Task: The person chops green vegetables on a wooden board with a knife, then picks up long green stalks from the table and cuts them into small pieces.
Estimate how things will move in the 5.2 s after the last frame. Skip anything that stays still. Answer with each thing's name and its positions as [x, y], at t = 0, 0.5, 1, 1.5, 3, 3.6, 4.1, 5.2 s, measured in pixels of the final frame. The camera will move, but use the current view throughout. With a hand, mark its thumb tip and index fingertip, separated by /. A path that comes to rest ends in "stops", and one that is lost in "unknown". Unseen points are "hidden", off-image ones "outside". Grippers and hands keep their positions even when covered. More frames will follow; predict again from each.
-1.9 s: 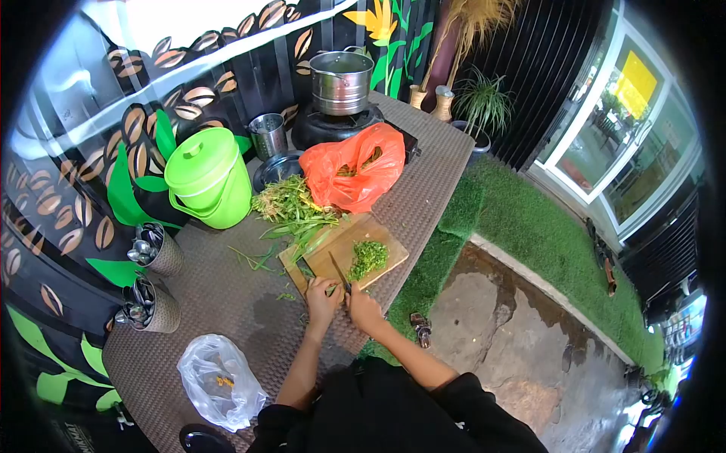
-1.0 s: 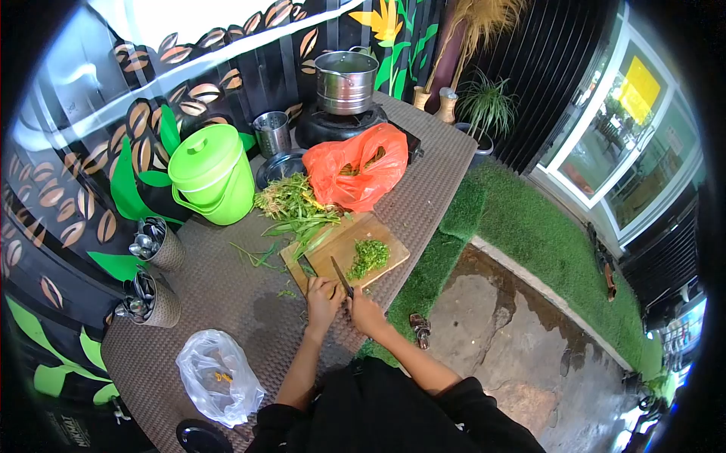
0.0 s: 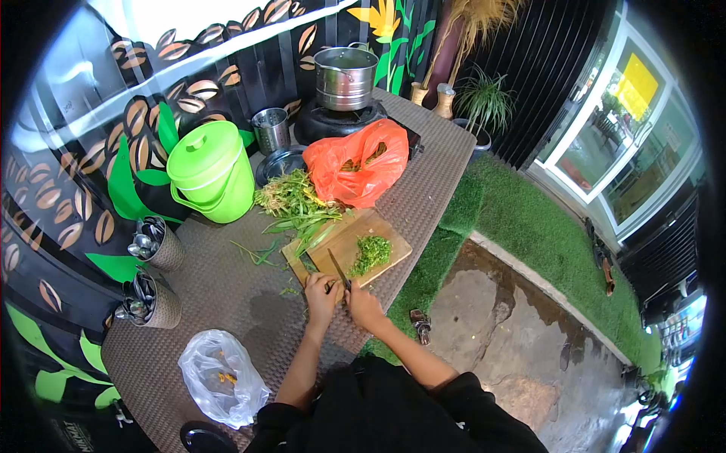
black-handled kitchen knife: [341, 274] [343, 276] [342, 282] [340, 276] [347, 280] [355, 273] [350, 280] [356, 270]
green vegetable stalk: hidden hidden hidden hidden [307, 247] [320, 239] [322, 261] [342, 282]
left hand: [336, 280]/[333, 275] [338, 282]/[336, 279] [337, 279]/[332, 278] [337, 283]/[333, 269] [308, 248]/[306, 242] [320, 239]/[320, 239] [328, 256]/[327, 249] [343, 278]/[342, 275]
right hand: [347, 292]/[356, 287] [347, 293]/[356, 284] [346, 298]/[355, 293] [347, 293]/[356, 287] [355, 293]/[364, 290] [361, 288]/[369, 284] [359, 293]/[367, 288] [361, 284]/[370, 278]

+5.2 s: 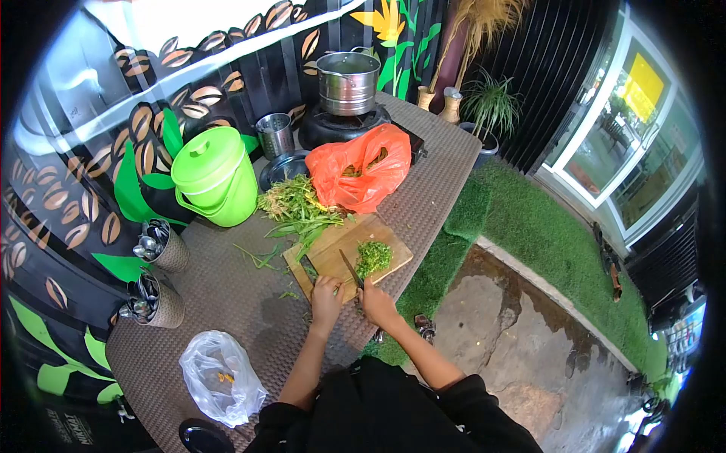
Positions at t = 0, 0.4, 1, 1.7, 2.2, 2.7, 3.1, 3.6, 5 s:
right hand: [360, 289]/[369, 283] [358, 288]/[366, 283] [354, 293]/[364, 289] [354, 291]/[362, 285] [351, 299]/[361, 291] [357, 292]/[367, 287] [354, 292]/[363, 288] [352, 300]/[362, 297] [356, 295]/[366, 288]

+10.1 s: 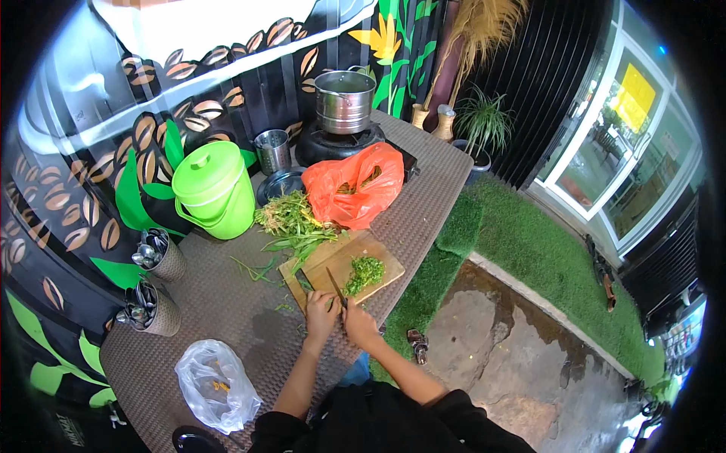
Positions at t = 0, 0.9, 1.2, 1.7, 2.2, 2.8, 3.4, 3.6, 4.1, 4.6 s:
left hand: [335, 297]/[334, 293] [332, 299]/[330, 287] stops

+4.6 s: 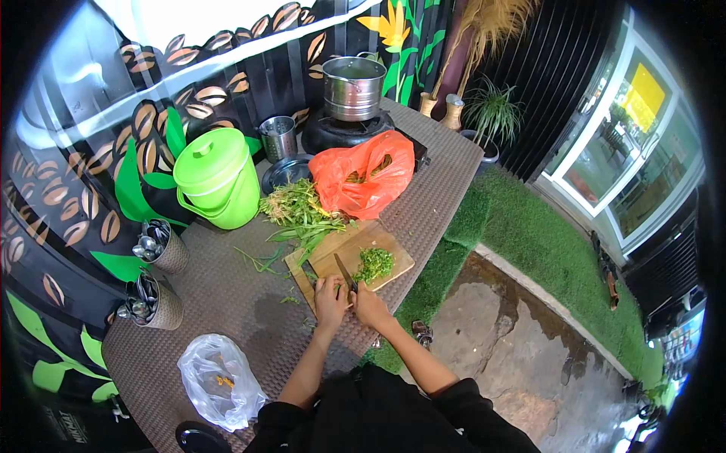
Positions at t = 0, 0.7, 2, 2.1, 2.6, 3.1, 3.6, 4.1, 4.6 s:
black-handled kitchen knife: [347, 277] [345, 279] [344, 282] [344, 286] [340, 281] [347, 283] [348, 284] [339, 293] [351, 288]
left hand: [342, 283]/[340, 276] [337, 283]/[332, 279] [338, 286]/[335, 275] [339, 286]/[336, 275] [337, 288]/[334, 283] [331, 280]/[326, 275] [298, 265]/[294, 260] stops
right hand: [353, 291]/[361, 288] [348, 294]/[359, 291] [347, 296]/[356, 292] [347, 301]/[357, 298] [345, 297]/[355, 293] [349, 301]/[360, 296] [352, 301]/[361, 298] [347, 308]/[357, 304] [355, 303]/[365, 300]

